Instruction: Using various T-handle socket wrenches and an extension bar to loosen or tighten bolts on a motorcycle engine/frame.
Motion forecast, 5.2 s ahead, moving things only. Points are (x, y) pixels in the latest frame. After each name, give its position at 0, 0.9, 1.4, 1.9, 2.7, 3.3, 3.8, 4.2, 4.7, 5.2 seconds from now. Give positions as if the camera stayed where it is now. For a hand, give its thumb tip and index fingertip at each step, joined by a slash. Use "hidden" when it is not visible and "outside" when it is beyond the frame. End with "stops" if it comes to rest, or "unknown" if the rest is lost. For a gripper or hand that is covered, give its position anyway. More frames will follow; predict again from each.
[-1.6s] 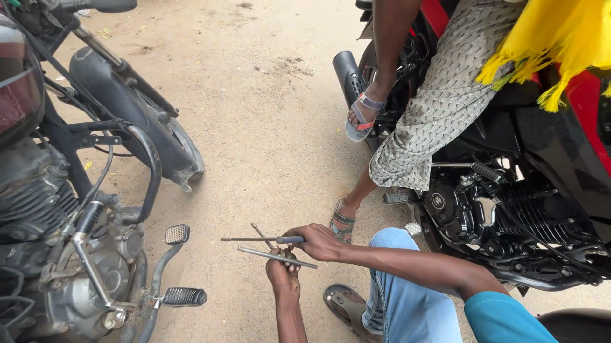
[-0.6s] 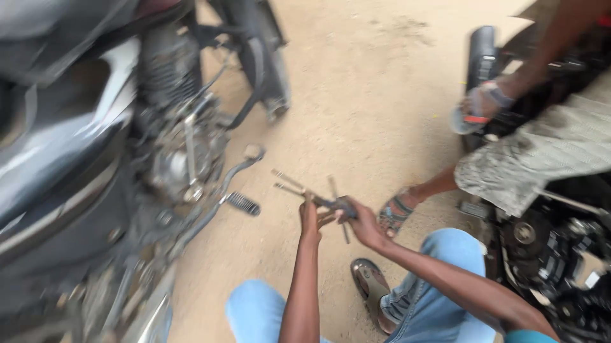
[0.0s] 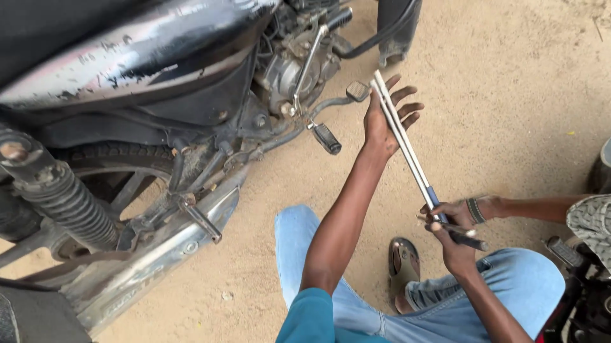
T-handle socket wrench with blue grip: (416, 164) (417, 170) (416, 156) (420, 158) (414, 135) (435, 99) (496, 3) outside hidden hidden
silver T-handle socket wrench: (411, 166) (413, 173) (414, 158) (417, 160) (409, 138) (430, 105) outside hidden hidden hidden
left hand: (373, 91)/(396, 80) (407, 77)/(423, 102) (413, 35)/(414, 73) (414, 56)/(426, 67) (373, 59)/(378, 55) (394, 5)/(391, 5) outside unknown
right hand: (432, 228)/(433, 220) (399, 231)/(415, 234) (400, 224)/(413, 224) (403, 218)/(415, 219) (451, 197)/(435, 188) (466, 150)/(449, 147) (505, 62)/(495, 64) outside unknown

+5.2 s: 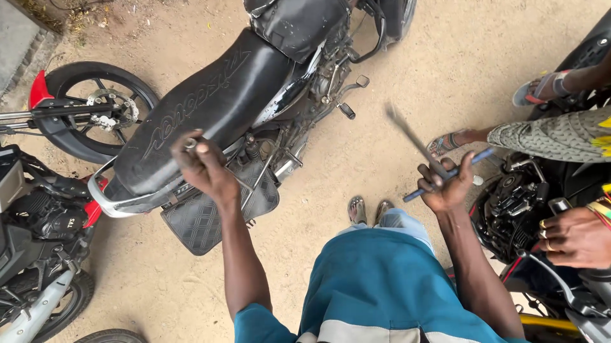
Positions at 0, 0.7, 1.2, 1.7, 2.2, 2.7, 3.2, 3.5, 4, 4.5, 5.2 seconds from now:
T-handle socket wrench with blue grip: (425, 152) (451, 233) (389, 265) (371, 280) (338, 291) (341, 285) (347, 279) (357, 294) (336, 283) (384, 269) (433, 219)
silver T-handle socket wrench: (224, 171) (328, 225) (380, 276) (362, 293) (326, 299) (333, 280) (341, 277) (350, 291) (334, 279) (376, 266) (427, 218)
left hand: (196, 145)/(198, 133) (331, 209)/(332, 195) (345, 245)/(361, 250) (308, 262)/(331, 265) (266, 264)/(286, 244) (250, 231)/(277, 221) (268, 242)/(284, 250) (269, 258)/(279, 268) (261, 231)/(267, 236) (296, 226)/(299, 240) (359, 163)/(364, 166)
right hand: (476, 154)/(448, 170) (499, 226)/(474, 242) (440, 279)/(432, 273) (418, 291)/(414, 269) (394, 313)/(377, 300) (395, 320)/(377, 298) (402, 294)/(400, 301) (411, 293)/(401, 294) (395, 281)/(385, 287) (459, 280)/(437, 285) (488, 256)/(476, 252)

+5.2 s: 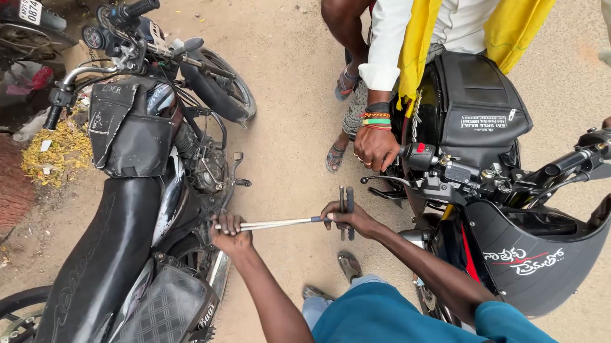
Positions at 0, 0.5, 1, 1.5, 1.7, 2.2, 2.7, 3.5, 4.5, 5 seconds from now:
T-handle socket wrench with blue grip: (286, 222) (300, 219) (259, 225) (267, 230) (267, 227) (258, 233) (254, 233) (239, 227) (229, 231) (218, 234)
silver T-handle socket wrench: (282, 225) (294, 222) (254, 228) (262, 233) (261, 232) (253, 237) (250, 237) (235, 233) (224, 236) (212, 239)
left hand: (216, 224)/(218, 223) (230, 221)/(232, 219) (190, 230)/(194, 226) (206, 244)/(210, 240) (208, 243)/(210, 241) (203, 247)/(206, 245) (192, 247)/(201, 246) (167, 248)/(185, 241) (163, 247)/(169, 252) (160, 236)/(163, 239)
right hand: (329, 219)/(324, 222) (339, 210)/(335, 215) (302, 208)/(298, 215) (309, 202)/(310, 205) (305, 202)/(303, 197) (294, 222)/(286, 213) (292, 213)/(287, 215) (283, 197)/(274, 208) (254, 218)/(255, 218) (244, 235)/(242, 234)

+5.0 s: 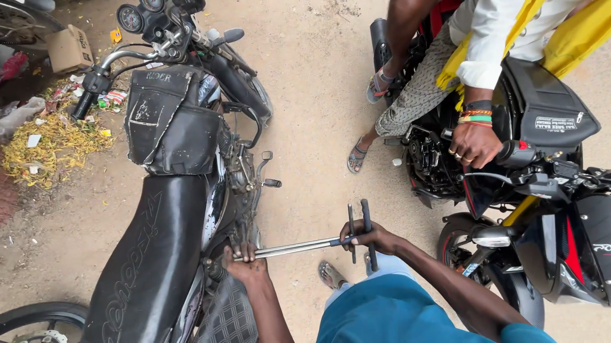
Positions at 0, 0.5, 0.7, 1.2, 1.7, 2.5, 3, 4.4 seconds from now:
T-handle socket wrench with blue grip: (304, 245) (290, 238) (293, 235) (305, 218) (315, 211) (316, 216) (279, 216) (324, 162)
silver T-handle socket wrench: (298, 250) (286, 236) (288, 233) (298, 216) (309, 209) (310, 215) (275, 216) (319, 161)
left hand: (225, 248)/(231, 251) (212, 254)/(231, 244) (216, 252)/(227, 246) (228, 237)/(233, 237) (245, 231)/(245, 230) (235, 235)/(258, 229) (193, 250)/(218, 243) (243, 168)/(275, 161)
right hand: (350, 245)/(343, 244) (333, 225)/(331, 233) (334, 217)/(327, 221) (347, 194)/(335, 195) (360, 186)/(350, 187) (363, 200)/(357, 199) (418, 128)/(397, 142) (364, 150)/(364, 157)

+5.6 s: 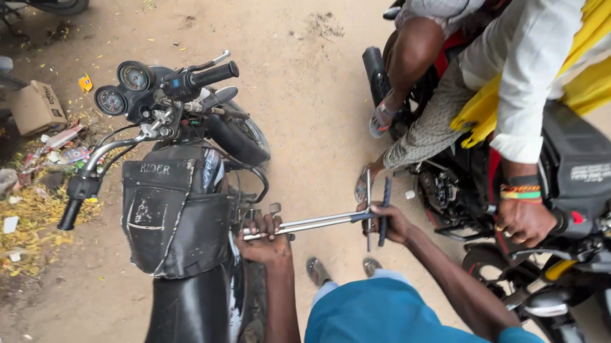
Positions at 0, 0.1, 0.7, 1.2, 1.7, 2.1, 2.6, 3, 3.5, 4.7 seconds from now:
T-handle socket wrench with blue grip: (320, 224) (320, 220) (309, 210) (304, 199) (314, 207) (323, 212) (337, 208) (332, 206) (307, 207) (292, 225)
silver T-handle socket wrench: (313, 221) (314, 216) (303, 207) (298, 198) (310, 204) (318, 208) (335, 206) (330, 206) (305, 209) (288, 222)
left hand: (239, 227)/(254, 231) (241, 223)/(259, 227) (227, 210)/(238, 217) (229, 202)/(239, 206) (246, 215)/(254, 212) (273, 213)/(274, 210) (338, 215)/(325, 214) (331, 212)/(320, 220) (308, 210)/(303, 222) (293, 231)/(291, 230)
right hand: (373, 207)/(360, 210) (371, 204)/(362, 209) (366, 201)/(345, 201) (346, 184)/(343, 192) (362, 183)/(357, 194) (355, 186)/(356, 194) (347, 189)/(348, 198) (361, 203)/(361, 199) (427, 196)/(431, 193) (482, 173)/(494, 165)

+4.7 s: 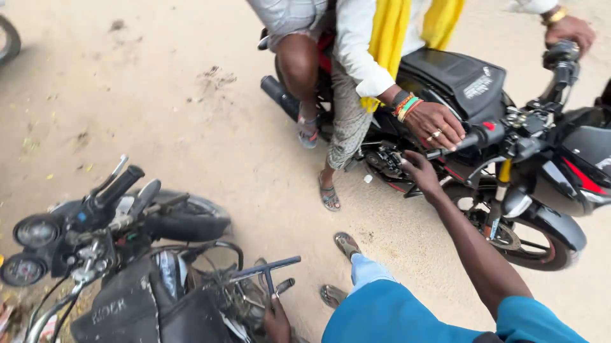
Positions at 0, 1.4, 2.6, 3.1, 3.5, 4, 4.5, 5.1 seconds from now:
T-handle socket wrench with blue grip: (271, 289) (274, 294) (283, 282) (278, 285) stops
silver T-handle socket wrench: (265, 288) (263, 294) (274, 280) (268, 283) (267, 290) (266, 290) (281, 290) (282, 288)
left hand: (274, 295)/(272, 294) (275, 300)/(283, 314) (277, 297)/(282, 311) (280, 299)/(285, 312) (280, 296)/(285, 307) stops
right hand: (404, 163)/(411, 150) (401, 192)/(412, 171) (394, 200)/(401, 178) (391, 195)/(395, 178) (403, 197)/(410, 181) (393, 191)/(388, 180) (398, 181)/(397, 169) (400, 194)/(399, 184)

